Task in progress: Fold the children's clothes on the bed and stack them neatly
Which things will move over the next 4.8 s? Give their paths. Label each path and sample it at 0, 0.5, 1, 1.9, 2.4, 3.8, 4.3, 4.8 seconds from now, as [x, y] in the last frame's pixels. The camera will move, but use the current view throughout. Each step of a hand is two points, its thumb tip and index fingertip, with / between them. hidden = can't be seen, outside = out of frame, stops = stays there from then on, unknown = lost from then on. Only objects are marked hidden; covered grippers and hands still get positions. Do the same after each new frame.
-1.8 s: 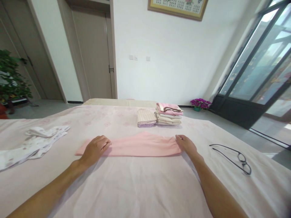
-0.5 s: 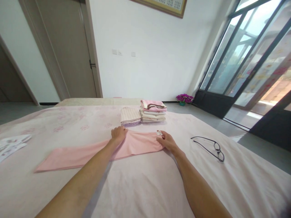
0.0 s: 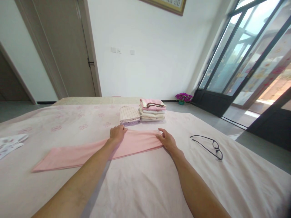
pink children's pants: [120, 148] [122, 150] [113, 148] [113, 148] [107, 149] [110, 148] stops
left hand: [126, 129]/[124, 131] [128, 132]/[129, 130] [115, 161]/[119, 145] [27, 154]/[33, 153] [42, 157]/[40, 161] [86, 161]/[90, 147] [59, 156]/[62, 145] [32, 154]/[35, 159]
right hand: [158, 135]/[159, 130] [154, 134]/[155, 126] [146, 142]/[145, 134] [146, 142]/[145, 134] [146, 142]/[145, 134] [146, 142]/[145, 135] [147, 141]/[146, 134] [148, 139]/[148, 135]

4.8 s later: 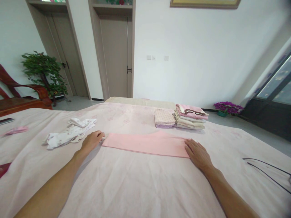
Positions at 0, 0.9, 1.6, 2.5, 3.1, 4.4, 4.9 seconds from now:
left hand: [104, 134]/[104, 138] [106, 137]/[105, 138] [110, 137]/[113, 135] [111, 140]/[118, 137] [115, 139]/[114, 139] [107, 139]/[104, 143] [107, 137]/[107, 137]
right hand: [187, 147]/[185, 142] [187, 147]/[184, 142] [180, 153]/[178, 153] [175, 156]/[174, 157] [178, 152]/[176, 143] [127, 159]/[127, 145] [118, 154]/[116, 145]

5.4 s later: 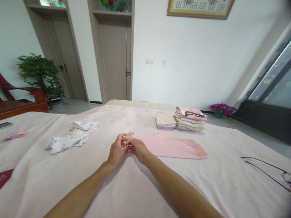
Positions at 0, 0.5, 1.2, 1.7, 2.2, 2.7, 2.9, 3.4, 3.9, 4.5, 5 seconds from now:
pink children's pants: [157, 146] [157, 146] [161, 145] [184, 146] [184, 147] [183, 147] [183, 148] [180, 148] [156, 145] [146, 148] [146, 148]
left hand: [129, 143]/[126, 136] [131, 146]/[129, 137] [150, 152]/[145, 135] [154, 151]/[158, 138] [160, 150]/[167, 147] [160, 156]/[168, 153] [160, 152]/[164, 151] [159, 140]/[157, 140] [135, 134]/[133, 132] [130, 147]/[132, 141] [129, 150]/[131, 142]
right hand: [129, 139]/[126, 141] [128, 141]/[130, 141] [156, 127]/[159, 126] [190, 132]/[189, 129] [202, 150]/[196, 142] [201, 150]/[198, 143] [200, 152]/[202, 143] [196, 148]/[200, 149] [174, 145]/[177, 141] [163, 154]/[161, 153] [163, 153]/[160, 155]

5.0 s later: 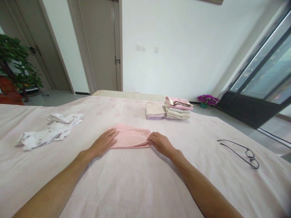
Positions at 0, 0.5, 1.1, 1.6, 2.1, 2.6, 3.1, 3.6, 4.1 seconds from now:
pink children's pants: [131, 137] [131, 137] [132, 138] [126, 137] [126, 137] [126, 137] [119, 137] [125, 137] [143, 135]
left hand: [117, 140]/[119, 132] [115, 142]/[118, 133] [125, 146]/[128, 136] [123, 147]/[125, 135] [109, 135]/[111, 130] [118, 140]/[118, 131] [108, 134]/[103, 134] [114, 128]/[113, 128] [136, 133]/[136, 126]
right hand: [150, 141]/[147, 143] [153, 146]/[147, 146] [149, 134]/[148, 133] [142, 140]/[140, 130] [143, 140]/[139, 133] [129, 138]/[131, 129] [125, 144]/[125, 133] [129, 133]/[126, 131] [136, 128]/[136, 129]

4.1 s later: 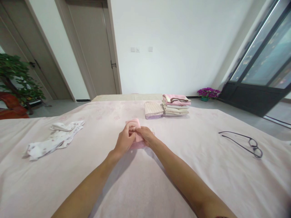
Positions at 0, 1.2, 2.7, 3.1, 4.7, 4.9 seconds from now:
pink children's pants: [137, 134] [141, 136] [138, 137] [138, 135] [151, 106] [151, 106]
left hand: [134, 134]/[134, 127] [130, 146]/[137, 138] [123, 132]/[125, 131] [124, 135]/[126, 132] stops
right hand: [134, 129]/[134, 130] [150, 134]/[148, 125] [146, 133]/[151, 130] [146, 134]/[146, 133] [154, 101]/[156, 99] [156, 101]/[158, 97]

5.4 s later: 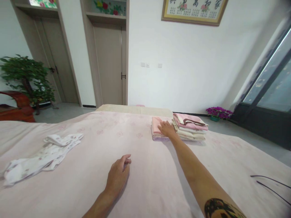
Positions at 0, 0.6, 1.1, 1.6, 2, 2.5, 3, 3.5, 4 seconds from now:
white patterned children's pants: [46, 156] [46, 156] [47, 152] [89, 134] [117, 174] [139, 188] [138, 168] [138, 200] [141, 201]
left hand: [127, 165]/[130, 156] [118, 161]/[122, 151] [60, 153]/[61, 150] [66, 125]/[69, 125] [105, 154]/[105, 154] [144, 193]/[148, 167] [100, 142]/[103, 138] [114, 175]/[118, 174] [120, 172]/[124, 173]
right hand: [160, 128]/[160, 125] [157, 162]/[156, 153] [160, 165]/[158, 156] [160, 165]/[159, 157] [160, 168]/[157, 160] [148, 179]/[145, 172] [177, 153]/[177, 151] [164, 174]/[157, 175] [149, 166]/[147, 155]

